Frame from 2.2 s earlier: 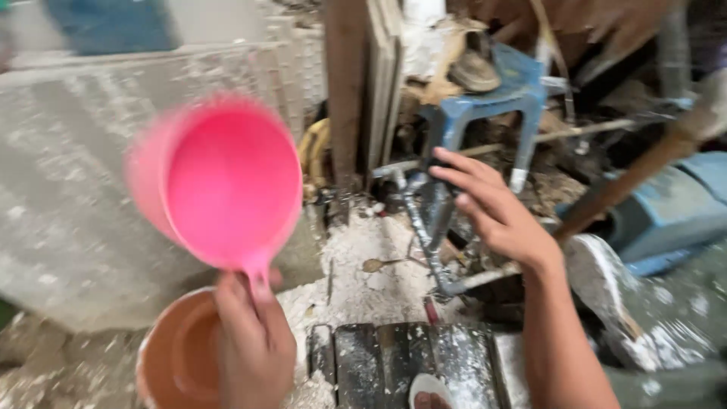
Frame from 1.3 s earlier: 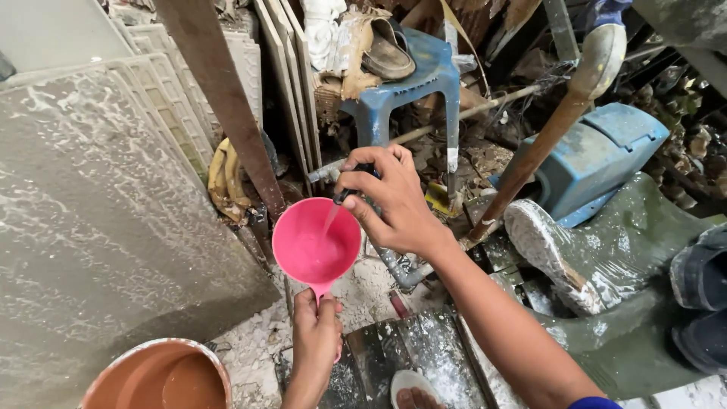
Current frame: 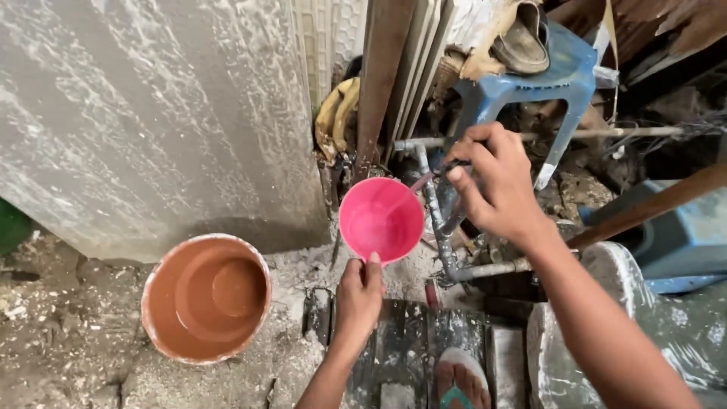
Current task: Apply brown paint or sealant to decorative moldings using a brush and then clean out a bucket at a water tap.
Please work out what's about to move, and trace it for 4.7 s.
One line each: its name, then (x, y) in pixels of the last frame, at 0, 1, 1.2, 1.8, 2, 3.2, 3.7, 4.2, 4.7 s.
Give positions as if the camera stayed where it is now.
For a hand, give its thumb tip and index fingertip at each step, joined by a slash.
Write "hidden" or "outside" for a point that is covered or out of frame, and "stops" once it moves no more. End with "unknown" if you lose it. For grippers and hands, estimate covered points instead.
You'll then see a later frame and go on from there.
pink plastic water dipper: (382, 220) (387, 213) (391, 212) (390, 212) (387, 214) (390, 208) (395, 203) stops
left hand: (374, 256)/(376, 275) (381, 250)/(386, 254) (386, 246)/(394, 256) (383, 246)/(393, 252) (381, 243)/(389, 253) (382, 238)/(390, 252) (386, 233)/(395, 250) stops
right hand: (450, 175)/(454, 162) (447, 167)/(453, 156) (447, 165)/(451, 156) (445, 165)/(453, 152) (443, 164)/(452, 151) (443, 165)/(453, 152) (439, 155)/(449, 143) stops

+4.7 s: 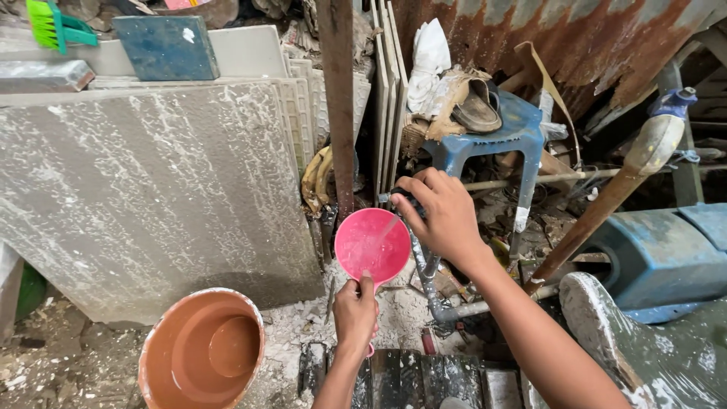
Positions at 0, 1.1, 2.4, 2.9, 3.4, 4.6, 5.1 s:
pink plastic water dipper: (373, 247) (369, 249) (365, 252) (366, 253) (351, 256) (189, 363) (184, 374)
black tap handle: (404, 195) (406, 195) (407, 197) (410, 199) (425, 194) hidden hidden
left hand: (366, 274)/(375, 293) (363, 274)/(373, 297) (359, 278)/(370, 298) (360, 279)/(370, 298) (345, 285)/(353, 308) (180, 393)/outside (185, 399)/outside
right hand: (394, 199)/(403, 187) (396, 198)/(405, 184) (396, 198)/(405, 184) (399, 203)/(408, 191) (429, 207)/(437, 215) (261, 363)/(271, 369) (279, 357)/(280, 361)

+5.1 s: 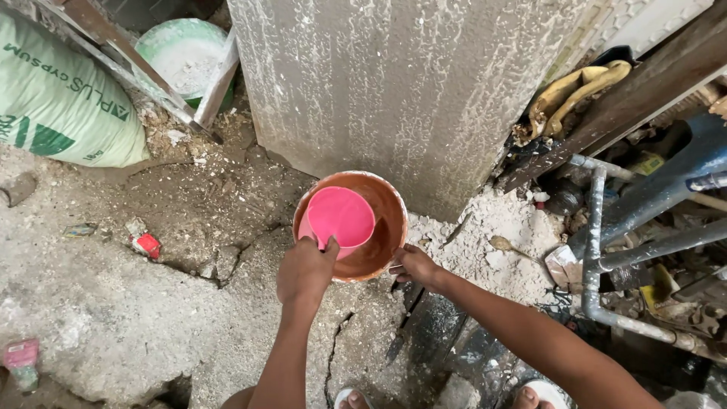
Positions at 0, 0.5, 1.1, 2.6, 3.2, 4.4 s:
pink plastic water dipper: (338, 220) (327, 219) (334, 205) (593, 206) (574, 195) (570, 205)
left hand: (335, 240)/(320, 262) (332, 239)/(312, 249) (348, 234)/(330, 234) (570, 245)/(553, 244) (546, 232)/(544, 241) (541, 236)/(536, 255)
right hand: (395, 249)/(389, 253) (396, 249)/(390, 255) (399, 249)/(392, 254) (698, 158)/(721, 144) (705, 160)/(723, 147) outside

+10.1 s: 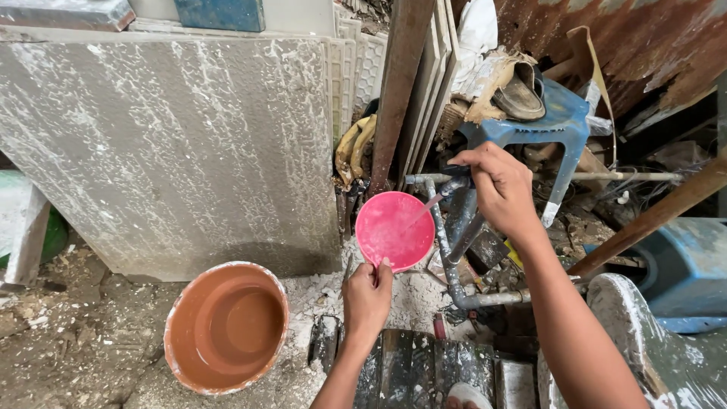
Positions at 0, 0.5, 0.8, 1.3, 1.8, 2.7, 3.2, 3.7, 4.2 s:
pink plastic water dipper: (395, 231) (398, 232) (401, 233) (400, 235) (358, 248) (225, 314) (231, 328) (232, 339) (204, 323)
black tap handle: (458, 169) (460, 174) (466, 176) (480, 176) (491, 177) hidden hidden hidden hidden
left hand: (384, 266)/(385, 281) (388, 267)/(390, 284) (389, 269)/(391, 286) (387, 272)/(391, 287) (346, 284)/(342, 307) (223, 358)/(230, 384) (235, 362)/(243, 379) (240, 363)/(229, 383) (216, 366)/(214, 358)
right hand: (481, 168)/(460, 159) (483, 171)/(461, 165) (484, 172)/(464, 171) (499, 182)/(490, 191) (511, 165)/(497, 175) (303, 306)/(305, 299) (289, 318)/(297, 316) (291, 318)/(297, 319) (294, 326)/(299, 320)

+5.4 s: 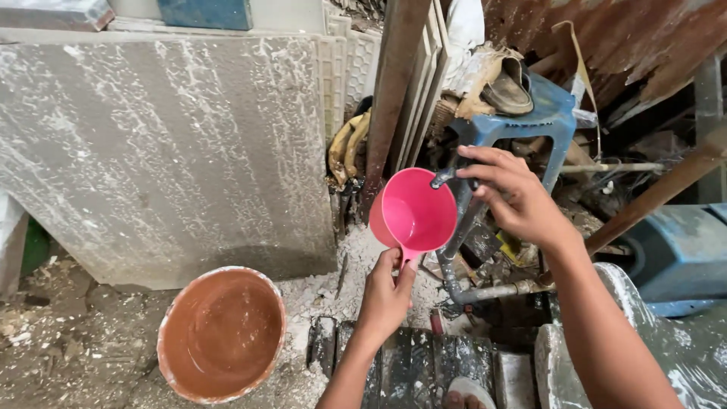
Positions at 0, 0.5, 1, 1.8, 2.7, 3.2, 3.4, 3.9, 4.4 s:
pink plastic water dipper: (415, 211) (422, 207) (419, 209) (410, 215) (411, 218) (411, 219) (409, 220) (330, 259) (167, 359)
left hand: (413, 263)/(407, 255) (420, 258)/(418, 254) (420, 261)/(416, 258) (410, 265)/(406, 263) (411, 269)/(408, 267) (410, 269)/(407, 270) (411, 269)/(407, 270) (342, 314)/(332, 306) (213, 389)/(195, 383)
right hand: (478, 191)/(461, 174) (450, 186)/(450, 170) (447, 185)/(449, 167) (446, 187)/(449, 169) (454, 192)/(454, 175) (458, 191)/(457, 176) (467, 194)/(464, 183) (504, 212)/(499, 194) (295, 335)/(283, 317)

